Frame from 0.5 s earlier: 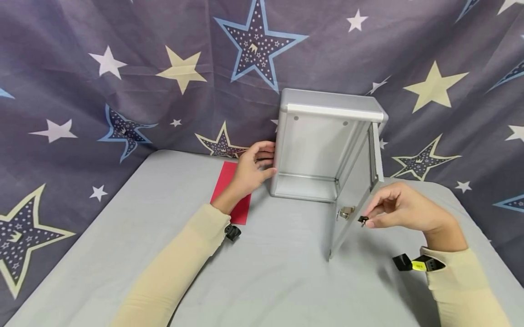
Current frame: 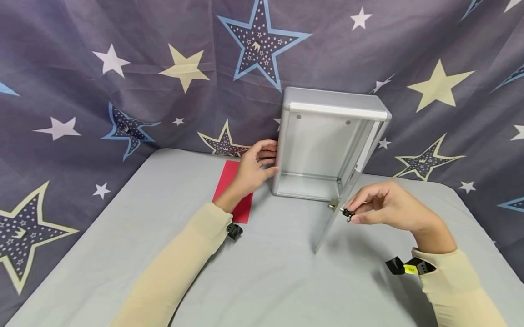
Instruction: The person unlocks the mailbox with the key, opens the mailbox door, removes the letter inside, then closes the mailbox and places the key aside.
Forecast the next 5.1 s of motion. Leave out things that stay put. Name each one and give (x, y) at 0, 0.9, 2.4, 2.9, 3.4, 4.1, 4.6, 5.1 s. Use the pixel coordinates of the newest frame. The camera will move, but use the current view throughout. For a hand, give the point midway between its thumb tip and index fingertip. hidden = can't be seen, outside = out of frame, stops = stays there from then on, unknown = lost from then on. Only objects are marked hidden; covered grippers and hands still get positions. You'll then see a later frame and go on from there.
silver-framed mailbox door: (348, 185) (332, 171) (325, 159) stops
black-headed keys on a ring: (348, 213) (315, 192) (297, 165) stops
right hand: (346, 216) (309, 196) (289, 168) stops

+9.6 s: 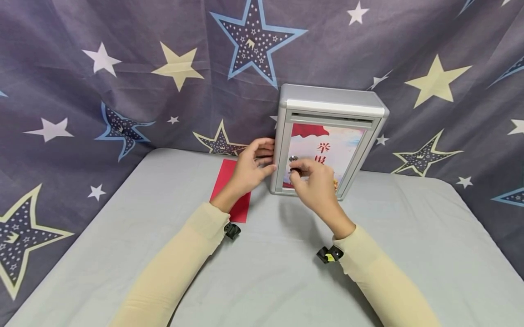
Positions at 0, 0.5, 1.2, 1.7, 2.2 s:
black-headed keys on a ring: (292, 171) (285, 193) (286, 208) stops
right hand: (285, 169) (277, 190) (278, 201) (282, 201) unknown

